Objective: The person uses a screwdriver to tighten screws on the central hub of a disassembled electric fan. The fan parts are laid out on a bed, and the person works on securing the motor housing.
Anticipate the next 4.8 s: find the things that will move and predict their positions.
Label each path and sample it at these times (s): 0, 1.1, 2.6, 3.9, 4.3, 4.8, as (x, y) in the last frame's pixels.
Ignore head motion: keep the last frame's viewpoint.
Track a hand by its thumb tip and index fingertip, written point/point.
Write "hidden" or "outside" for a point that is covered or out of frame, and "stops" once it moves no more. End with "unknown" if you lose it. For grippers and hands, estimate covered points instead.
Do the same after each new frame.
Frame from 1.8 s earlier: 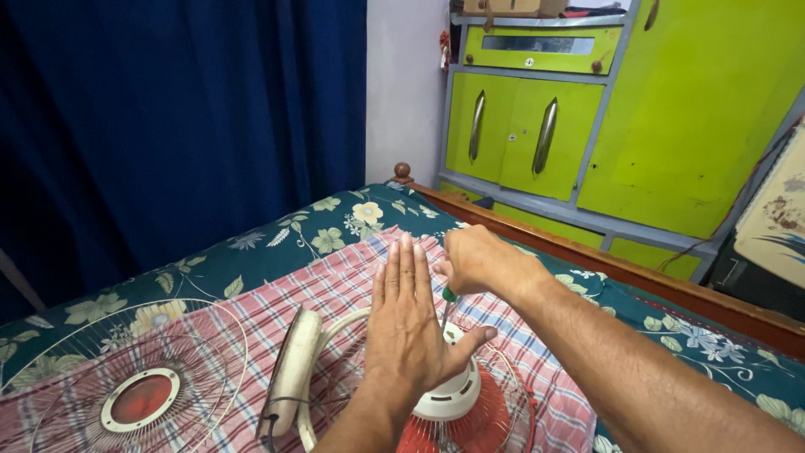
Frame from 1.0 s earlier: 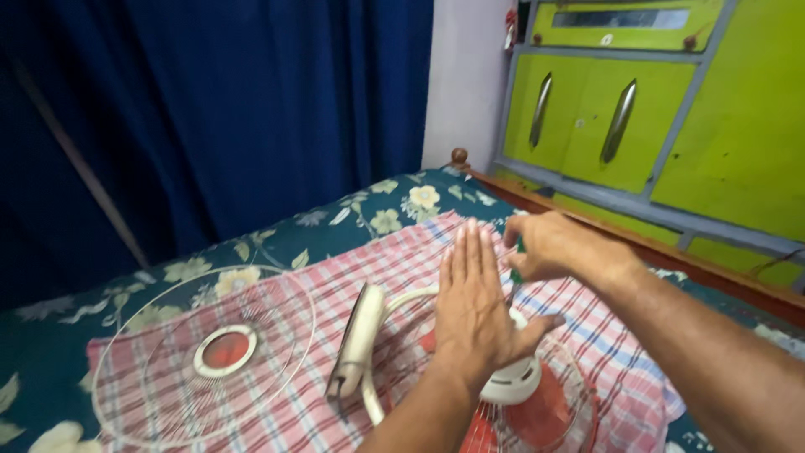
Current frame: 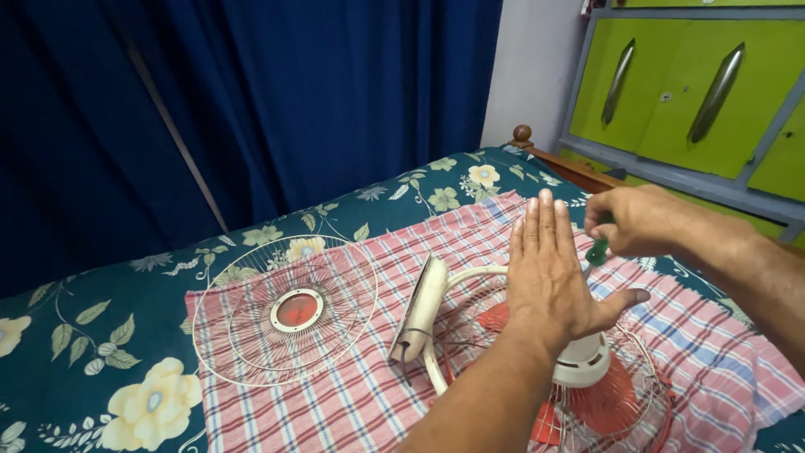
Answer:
green-handled screwdriver: (596, 255) (604, 256) (594, 255) (615, 258) (617, 258) (606, 262)
left hand: (646, 294)/(553, 201) (646, 303)/(555, 208) (643, 309)/(556, 212) (601, 358)/(551, 251) (601, 374)/(561, 266) (596, 383)/(559, 292)
right hand: (596, 239)/(596, 231) (593, 244)/(605, 216) (589, 230)/(608, 216) (612, 235)/(628, 229) (620, 241)/(632, 229) (598, 240)/(627, 242)

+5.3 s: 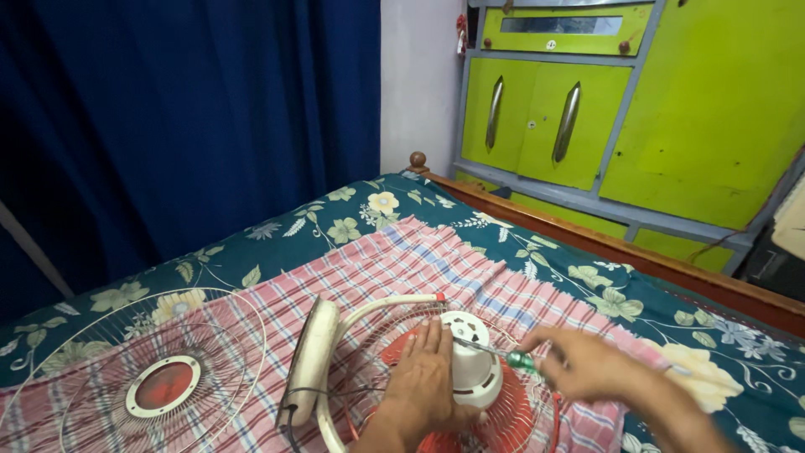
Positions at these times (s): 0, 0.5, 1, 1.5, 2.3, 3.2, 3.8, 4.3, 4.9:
green-handled screwdriver: (517, 360) (489, 392) (484, 394) (474, 381) (475, 387) (474, 384) (463, 344) (481, 322) (471, 280)
left hand: (478, 419)/(440, 325) (456, 426)/(439, 324) (453, 422)/(443, 331) (451, 401)/(443, 322) (446, 393)/(436, 320) (446, 399)/(438, 326) (444, 424)/(435, 330) (449, 381)/(432, 316) (477, 398)/(446, 314)
right hand: (535, 364)/(526, 354) (491, 406)/(480, 359) (486, 410)/(474, 363) (474, 399)/(468, 350) (474, 405)/(466, 353) (477, 404)/(468, 350) (458, 361)/(457, 315) (484, 348)/(476, 319) (473, 284)/(472, 264)

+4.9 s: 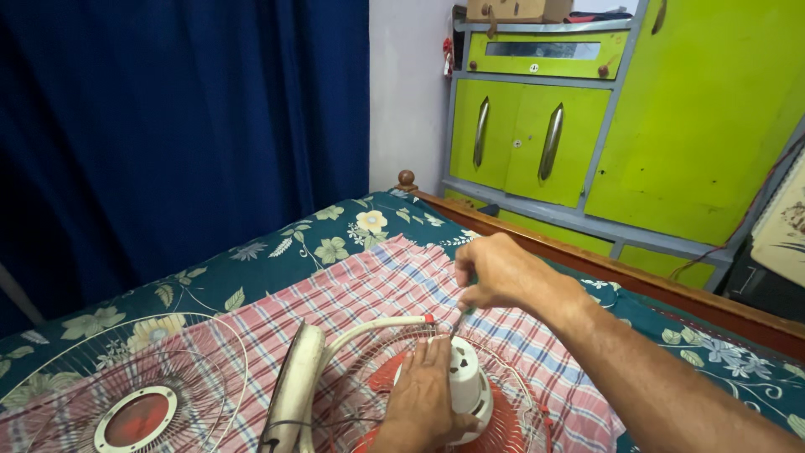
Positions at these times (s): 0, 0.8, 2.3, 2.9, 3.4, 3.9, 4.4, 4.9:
left hand: (474, 426)/(440, 336) (476, 427)/(443, 342) (461, 410)/(442, 343) (470, 431)/(440, 348) (469, 431)/(441, 346) (470, 438)/(439, 350) (471, 435)/(439, 347) (467, 441)/(440, 351)
right hand: (468, 307)/(467, 286) (454, 287)/(466, 268) (453, 272)/(474, 260) (455, 283)/(472, 276) (447, 286)/(458, 273) (456, 282)/(463, 269) (456, 279)/(472, 274) (459, 285)/(473, 270)

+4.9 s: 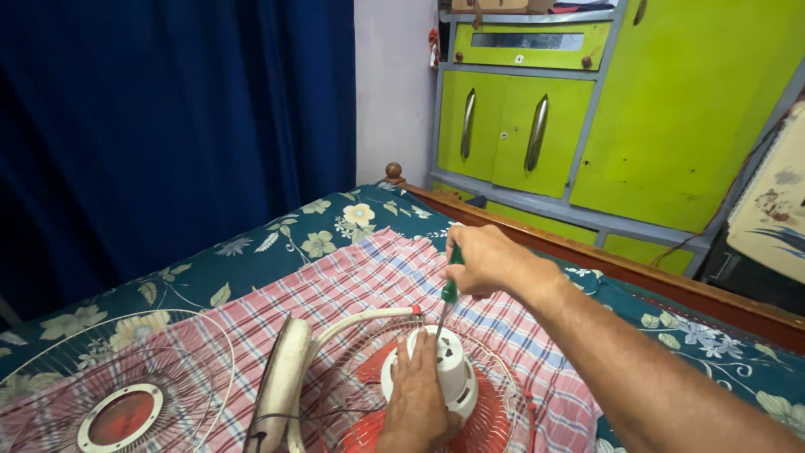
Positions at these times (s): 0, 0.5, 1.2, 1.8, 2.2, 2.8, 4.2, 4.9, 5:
left hand: (455, 421)/(428, 336) (449, 419)/(422, 329) (466, 423)/(412, 311) (480, 356)/(422, 277) (495, 364)/(420, 274) (482, 362)/(407, 278) (485, 367)/(412, 282) (492, 362)/(410, 288) (491, 359)/(412, 286)

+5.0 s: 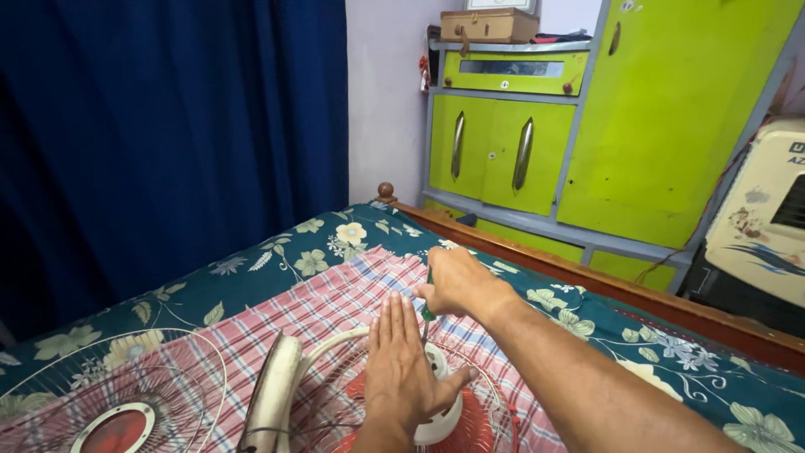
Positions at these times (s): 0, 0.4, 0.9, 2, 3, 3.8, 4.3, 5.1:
left hand: (474, 371)/(399, 300) (477, 376)/(399, 302) (471, 383)/(399, 304) (459, 382)/(394, 300) (456, 380)/(392, 296) (452, 390)/(388, 304) stops

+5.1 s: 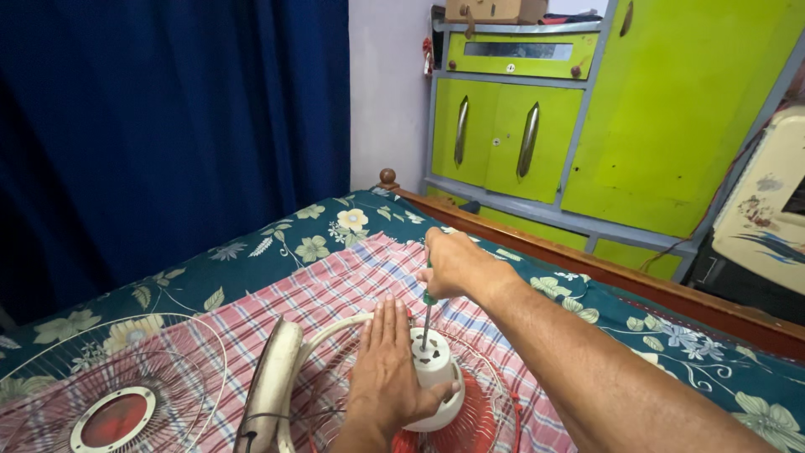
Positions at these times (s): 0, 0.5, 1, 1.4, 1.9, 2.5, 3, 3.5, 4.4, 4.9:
left hand: (456, 387)/(395, 303) (456, 386)/(392, 305) (454, 385)/(392, 306) (453, 387)/(392, 307) (455, 419)/(398, 327) outside/(400, 334) outside/(398, 337) outside/(401, 336) stops
right hand: (421, 281)/(437, 257) (436, 281)/(444, 261) (431, 276)/(438, 257) (432, 279)/(442, 259) (431, 277)/(442, 260) (437, 283)/(445, 262) (442, 285)/(448, 259) (431, 284)/(441, 262) stops

